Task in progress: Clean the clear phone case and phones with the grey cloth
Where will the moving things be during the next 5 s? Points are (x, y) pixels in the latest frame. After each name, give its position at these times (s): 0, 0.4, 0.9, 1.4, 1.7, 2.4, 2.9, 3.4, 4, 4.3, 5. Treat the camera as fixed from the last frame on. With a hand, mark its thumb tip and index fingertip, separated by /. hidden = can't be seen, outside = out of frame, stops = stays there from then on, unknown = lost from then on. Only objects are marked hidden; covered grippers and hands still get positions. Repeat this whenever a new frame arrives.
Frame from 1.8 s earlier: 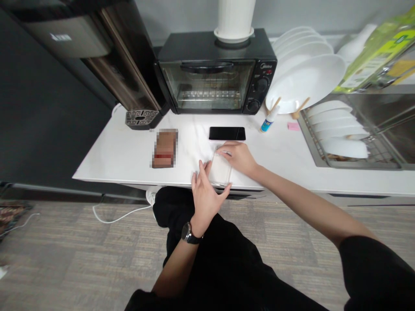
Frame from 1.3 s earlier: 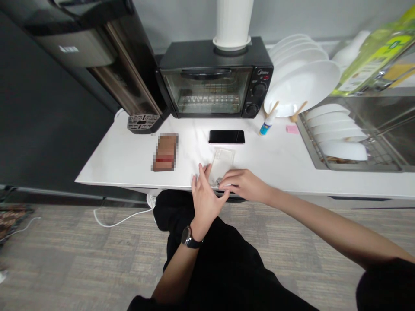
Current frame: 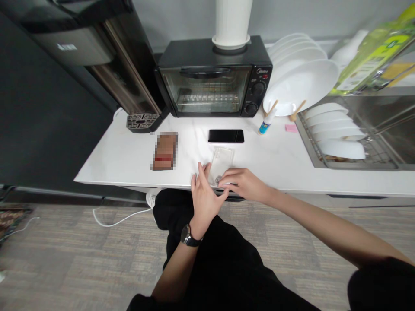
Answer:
small grey cloth: (220, 180) (225, 151) (216, 156) (221, 178) (227, 156) (210, 168) (228, 162) (221, 153) (224, 170) (226, 147) (223, 173)
right hand: (220, 184)/(216, 191) (226, 154)/(221, 157) (215, 160)/(211, 163) (221, 182)/(218, 188) (226, 159)/(223, 163) (212, 171)/(208, 175) (227, 166)/(224, 170) (218, 154)/(213, 157) (225, 174)/(221, 177) (223, 150)/(218, 153) (223, 176)/(220, 180)

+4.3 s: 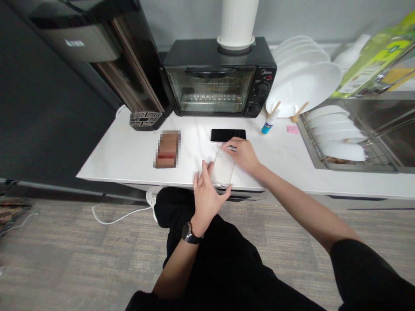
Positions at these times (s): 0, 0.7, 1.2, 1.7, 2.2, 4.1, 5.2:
small grey cloth: (228, 147) (225, 172) (215, 161) (252, 142) (257, 143) (221, 123) (225, 118)
clear phone case: (223, 167) (224, 167) (223, 168) (228, 169) (216, 159) stops
pink phone with black screen: (228, 135) (228, 135) (228, 135) (228, 135) (228, 135) (228, 126) (223, 124)
left hand: (228, 185)/(205, 157) (227, 186)/(210, 158) (228, 188)/(221, 169) (226, 187)/(221, 174) (199, 170)/(202, 182) (223, 113)/(235, 117) unknown
right hand: (225, 150)/(221, 152) (226, 174)/(223, 179) (215, 164)/(211, 167) (248, 143)/(245, 146) (254, 141)/(250, 144) (225, 128)/(216, 129) (229, 124)/(222, 124)

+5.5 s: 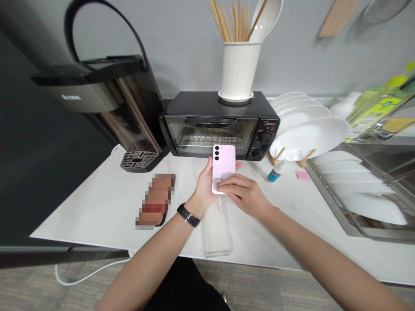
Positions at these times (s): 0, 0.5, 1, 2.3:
small grey cloth: (219, 182) (246, 159) (228, 172) (225, 173)
pink phone with black screen: (224, 169) (234, 182) stops
left hand: (212, 156)/(233, 156) (228, 166)/(243, 168) (229, 164)/(243, 169) (228, 164)/(241, 163)
right hand: (223, 189)/(215, 192) (247, 165)/(238, 164) (232, 179)/(222, 180) (229, 181)/(219, 181)

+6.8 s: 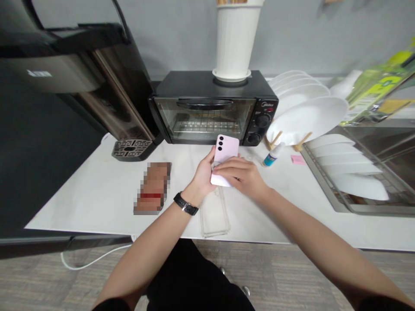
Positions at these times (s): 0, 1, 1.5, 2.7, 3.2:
small grey cloth: (216, 167) (240, 144) (214, 171) (216, 168) (229, 155)
pink phone with black screen: (224, 161) (234, 173) (223, 159) (225, 161) (222, 158)
left hand: (216, 146)/(233, 146) (229, 154)/(245, 157) (215, 145)/(234, 146) (218, 146)/(234, 147) (214, 144)/(229, 141)
right hand: (221, 173)/(211, 176) (244, 150)/(234, 151) (220, 177)/(211, 181) (221, 175)/(211, 179) (230, 162)/(222, 162)

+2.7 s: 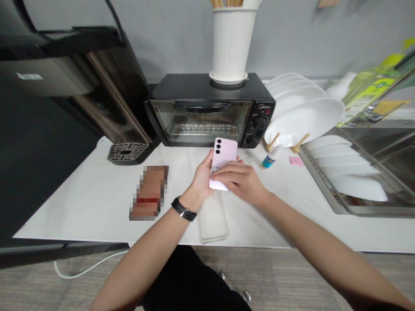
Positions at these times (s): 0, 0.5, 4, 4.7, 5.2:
small grey cloth: (214, 171) (227, 157) (207, 178) (235, 145) (223, 156)
pink phone with black screen: (223, 164) (220, 161) (214, 161) hidden hidden
left hand: (216, 148)/(232, 150) (212, 147)/(227, 144) (202, 147)/(222, 147) unknown
right hand: (220, 178)/(209, 182) (229, 165)/(220, 165) (215, 182)/(203, 190) (239, 153)/(228, 154) (225, 165)/(215, 166)

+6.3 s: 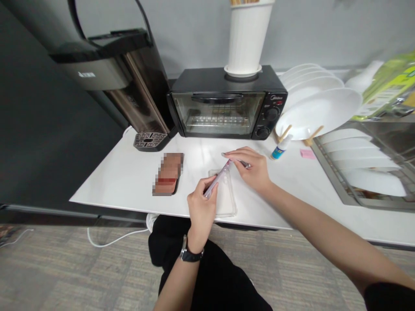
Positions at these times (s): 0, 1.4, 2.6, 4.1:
small grey cloth: (227, 155) (208, 186) (206, 187) (211, 177)
left hand: (218, 183)/(217, 177) (213, 187)/(220, 182) (213, 189)/(222, 191) (214, 186)/(218, 185)
right hand: (231, 157)/(223, 159) (218, 195)/(202, 201) (217, 197)/(201, 207) (220, 186)/(207, 192)

